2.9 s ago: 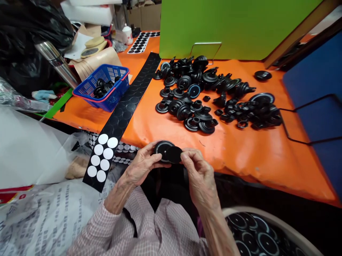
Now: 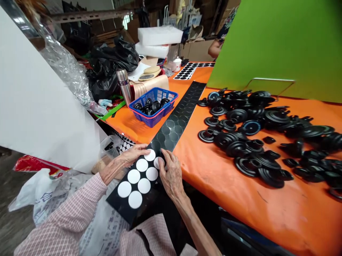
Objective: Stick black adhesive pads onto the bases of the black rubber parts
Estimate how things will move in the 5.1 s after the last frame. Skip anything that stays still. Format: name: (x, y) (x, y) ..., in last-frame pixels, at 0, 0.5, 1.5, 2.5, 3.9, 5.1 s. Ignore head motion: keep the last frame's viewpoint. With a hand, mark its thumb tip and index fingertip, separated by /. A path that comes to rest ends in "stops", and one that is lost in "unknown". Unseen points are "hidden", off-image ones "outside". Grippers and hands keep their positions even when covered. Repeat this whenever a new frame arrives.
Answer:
long black adhesive pad sheet: (167, 139) (174, 137) (181, 137) stops
black round rubber part: (246, 166) (246, 166) (246, 166) (218, 167) (212, 191) (203, 190)
black round adhesive pad: hidden (164, 152) (218, 180) (262, 207) (220, 195) (211, 193)
left hand: (153, 152)/(152, 150) (161, 157)/(157, 158) (227, 182)/(221, 181) (231, 163)/(222, 161) (221, 203)/(224, 188) (213, 192)/(209, 183)
right hand: (160, 157)/(159, 150) (160, 151)/(162, 148) (224, 191)/(215, 186) (276, 215)/(276, 208) (235, 201)/(230, 205) (222, 197)/(225, 196)

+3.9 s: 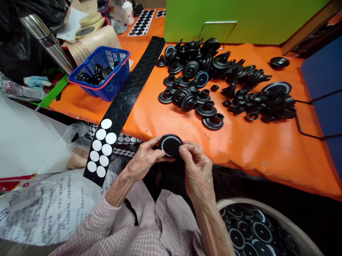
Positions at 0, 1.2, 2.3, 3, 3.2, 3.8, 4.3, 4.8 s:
long black adhesive pad sheet: (126, 102) (126, 102) (123, 112) (119, 102) (127, 98) stops
black round rubber part: (170, 146) (166, 147) (95, 76) stops
black round rubber part: (213, 122) (213, 122) (213, 122) (213, 122) (213, 122) (213, 122) (182, 140) (165, 140)
black round adhesive pad: hidden hidden hidden (138, 129) (134, 137) (167, 129) (196, 121) (183, 143)
left hand: (171, 152)/(174, 139) (165, 146)/(165, 139) (114, 136)/(110, 136) (102, 129)/(101, 126) (109, 133)/(112, 142) (179, 138)/(175, 136) (190, 135)/(185, 133) (167, 136)/(166, 134)
right hand: (181, 146)/(179, 151) (174, 147)/(177, 146) (122, 139)/(121, 132) (141, 127)/(139, 130) (137, 140)/(132, 140) (227, 118)/(240, 108) (198, 131)/(199, 125) (188, 145)/(197, 136)

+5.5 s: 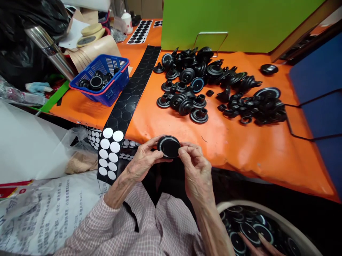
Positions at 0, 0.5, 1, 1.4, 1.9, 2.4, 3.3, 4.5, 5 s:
long black adhesive pad sheet: (128, 102) (128, 102) (128, 102) (128, 102) (128, 102) (128, 102) (123, 108) (126, 102) (126, 102)
black round rubber part: (169, 146) (168, 147) (167, 148) (165, 148) (155, 148) (138, 120) (109, 71) stops
black round adhesive pad: (170, 147) (169, 148) (167, 149) (165, 149) (150, 145) hidden hidden hidden hidden
black round rubber part: (199, 115) (199, 115) (199, 115) (199, 115) (199, 115) (199, 115) (199, 115) (201, 118) (166, 141)
black round adhesive pad: hidden hidden hidden hidden hidden hidden (122, 123) hidden (193, 135)
left hand: (168, 153)/(169, 138) (167, 153)/(169, 139) (166, 148)/(167, 140) (165, 149)/(164, 141) (149, 139)/(151, 136) (98, 108)/(95, 112) (107, 127)/(107, 130) (168, 137)/(168, 137) (167, 136)/(163, 136)
right hand: (180, 148)/(177, 154) (178, 148)/(175, 154) (176, 149)/(175, 154) (176, 151)/(173, 154) (156, 139)/(158, 147) (112, 100)/(113, 102) (129, 124)/(126, 127) (208, 110)/(223, 101) (200, 136)/(199, 135)

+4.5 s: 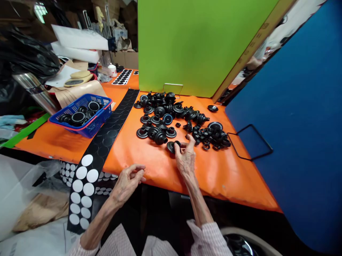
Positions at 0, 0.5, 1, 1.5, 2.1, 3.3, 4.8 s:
black round rubber part: (173, 147) (144, 172) (143, 178) (144, 181) (144, 181) (129, 178) hidden
black round adhesive pad: hidden (164, 166) (150, 187) (144, 183) (143, 182) (126, 178) hidden
left hand: (145, 169)/(146, 168) (142, 170)/(140, 168) (141, 184)/(143, 170) (143, 190)/(143, 172) (142, 190)/(143, 173) (124, 174)/(128, 168) unknown
right hand: (176, 143)/(186, 134) (169, 168)/(170, 166) (156, 182)/(157, 184) (152, 181)/(151, 186) (151, 181)/(150, 184) (131, 173)/(135, 180) (121, 164)/(119, 167)

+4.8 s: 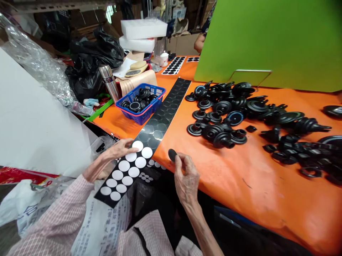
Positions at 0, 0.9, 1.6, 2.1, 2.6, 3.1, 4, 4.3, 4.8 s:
black round rubber part: (223, 140) hidden (203, 160) (204, 174) (209, 181) (207, 181) (199, 179) (179, 162) hidden
black round adhesive pad: (173, 155) (233, 185) (235, 182) (222, 187) (214, 184) (210, 183) (202, 181) (180, 161) hidden
right hand: (176, 158)/(172, 159) (246, 190)/(238, 186) (240, 186)/(240, 179) (237, 189)/(232, 192) (227, 187)/(221, 190) (224, 185)/(218, 188) (213, 183)/(216, 183) (186, 157)/(186, 164) (155, 137)/(154, 135)

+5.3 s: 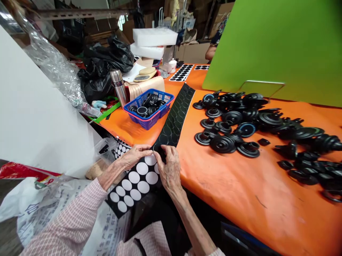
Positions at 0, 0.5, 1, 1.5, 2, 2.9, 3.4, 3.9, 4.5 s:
black round rubber part: (222, 144) (222, 144) (222, 144) (233, 158) (225, 195) (219, 155) stops
black round rubber part: hidden hidden hidden (236, 145) (236, 145) (225, 162) (217, 174) (213, 194) (215, 201)
black round adhesive pad: (160, 151) (173, 156) (246, 184) (252, 199) (252, 192) (257, 203) (253, 205) (227, 203) (215, 200)
left hand: (153, 153)/(152, 150) (153, 153)/(149, 156) (232, 155)/(222, 152) (228, 155)/(225, 153) (233, 196)/(235, 183) (239, 144)/(240, 139) (216, 161)/(217, 166) (218, 203)/(214, 184) (215, 210)/(215, 187)
right hand: (157, 151)/(158, 147) (176, 163)/(168, 158) (257, 190)/(244, 192) (267, 208)/(252, 203) (262, 202)/(255, 198) (276, 211)/(263, 199) (272, 215)/(262, 213) (243, 209)/(234, 210) (229, 206)/(223, 210)

